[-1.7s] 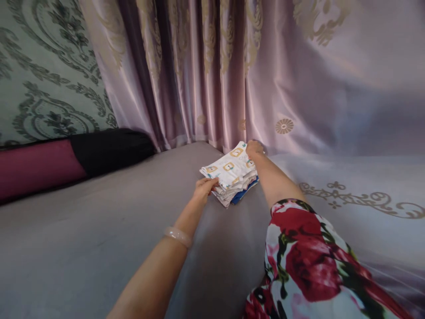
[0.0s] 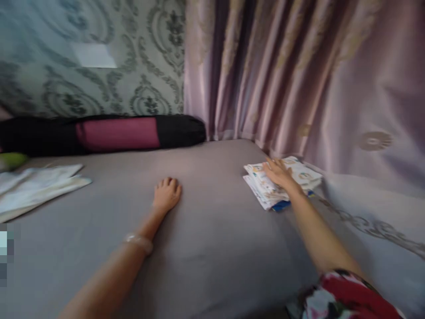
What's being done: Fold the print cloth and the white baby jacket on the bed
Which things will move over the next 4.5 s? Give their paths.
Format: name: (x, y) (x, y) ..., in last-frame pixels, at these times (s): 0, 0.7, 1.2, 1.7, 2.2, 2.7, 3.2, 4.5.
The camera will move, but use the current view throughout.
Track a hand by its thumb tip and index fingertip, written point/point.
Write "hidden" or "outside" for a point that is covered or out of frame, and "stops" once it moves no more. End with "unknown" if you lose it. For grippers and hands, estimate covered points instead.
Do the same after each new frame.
white baby jacket: (37, 188) (37, 188) (37, 188) (39, 189) (71, 185) (146, 186) (150, 183) (180, 189)
left hand: (179, 186)/(177, 182) (179, 184)/(177, 183) (120, 189)/(127, 188) (25, 211)/(23, 214) (101, 171)/(106, 177) (178, 187)/(180, 192) (163, 185)/(166, 186) (151, 178)/(151, 182)
right hand: (264, 164)/(265, 161) (219, 178)/(217, 168) (169, 201)/(173, 191) (170, 201)/(173, 191) (169, 201)/(171, 191) (181, 193)/(174, 181) (192, 177)/(183, 175) (192, 173)/(194, 176)

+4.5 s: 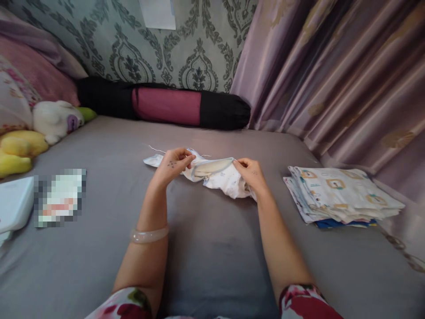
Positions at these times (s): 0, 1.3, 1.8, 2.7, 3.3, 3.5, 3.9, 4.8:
white baby jacket: (211, 173) (213, 173) (213, 175) (199, 192) (201, 155) (206, 166) (207, 153) (201, 158)
left hand: (196, 157)/(193, 160) (195, 157)/(194, 159) (199, 165)/(193, 164) (165, 149)/(167, 146) (169, 108)/(166, 111) (170, 106)/(169, 110) unknown
right hand: (233, 161)/(232, 165) (232, 164)/(231, 168) (233, 162)/(233, 166) (249, 155)/(241, 153) (247, 121)/(248, 128) (250, 113)/(250, 121) (256, 105)/(253, 115) (249, 144)/(245, 145)

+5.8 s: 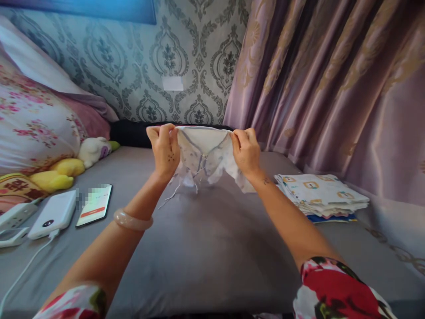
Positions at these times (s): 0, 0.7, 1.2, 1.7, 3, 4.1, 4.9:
white baby jacket: (205, 158) (202, 204) (204, 206) (201, 188) (199, 179) stops
left hand: (176, 130)/(178, 131) (189, 175)/(189, 177) (193, 176)/(193, 177) (192, 163)/(190, 165) (213, 192)/(213, 189) (210, 187)/(211, 186) (210, 188)/(210, 188)
right hand: (233, 134)/(231, 136) (219, 175)/(220, 177) (215, 177)/(216, 178) (212, 165)/(213, 166) (241, 175)/(240, 176) (217, 169)/(218, 167) (236, 172)/(236, 169)

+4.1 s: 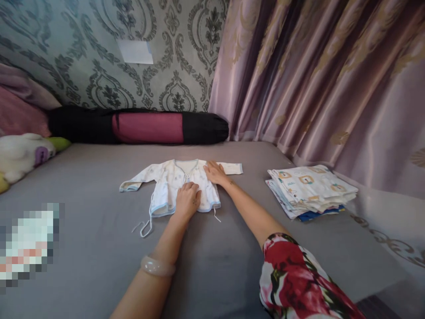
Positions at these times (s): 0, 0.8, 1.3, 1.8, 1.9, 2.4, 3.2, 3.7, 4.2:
left hand: (199, 191)/(199, 189) (198, 192)/(199, 191) (182, 178)/(184, 177) (129, 181)/(129, 180) (128, 183)/(127, 181) (127, 178)/(125, 178) (136, 170)/(134, 167) (123, 168)/(118, 166) unknown
right hand: (206, 166)/(206, 164) (226, 168)/(226, 163) (194, 167)/(199, 160) (184, 167)/(187, 159) (172, 170)/(174, 161) (167, 172)/(173, 164) (172, 172)/(176, 163) stops

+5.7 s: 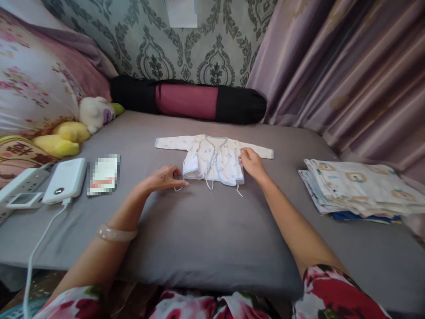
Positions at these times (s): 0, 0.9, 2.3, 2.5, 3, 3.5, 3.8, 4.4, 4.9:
left hand: (186, 182)/(179, 177) (190, 176)/(187, 169) (204, 174)/(205, 171) (208, 172)/(205, 172) (202, 172)/(203, 174) (215, 172)/(216, 177) (210, 172)/(214, 174) (209, 171)/(214, 166) (210, 168)/(211, 166)
right hand: (242, 151)/(238, 150) (239, 180)/(241, 172) (238, 170)/(235, 169) (216, 173)/(218, 170) (221, 170)/(220, 171) (219, 163)/(220, 165) (216, 169)/(212, 168) (228, 160)/(228, 154) (226, 177)/(226, 165)

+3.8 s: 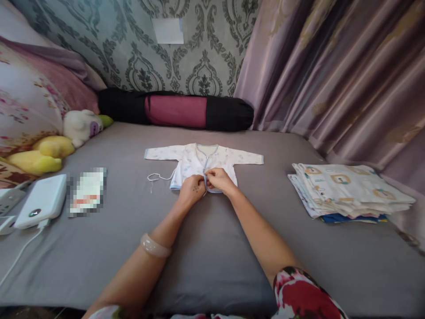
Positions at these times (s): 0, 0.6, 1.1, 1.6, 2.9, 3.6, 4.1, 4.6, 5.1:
left hand: (201, 182)/(205, 183) (200, 181)/(205, 175) (201, 178)/(202, 175) (178, 176)/(174, 175) (195, 175)/(194, 173) (202, 177)/(200, 180) (200, 179)/(199, 178) (207, 182)/(209, 172) (207, 183)/(207, 173)
right hand: (207, 178)/(203, 178) (220, 168)/(219, 162) (218, 186)/(218, 173) (209, 154)/(208, 158) (194, 144)/(192, 146) (214, 158)/(210, 158) (210, 155)/(209, 152) (211, 165)/(209, 157) (210, 158)/(214, 151)

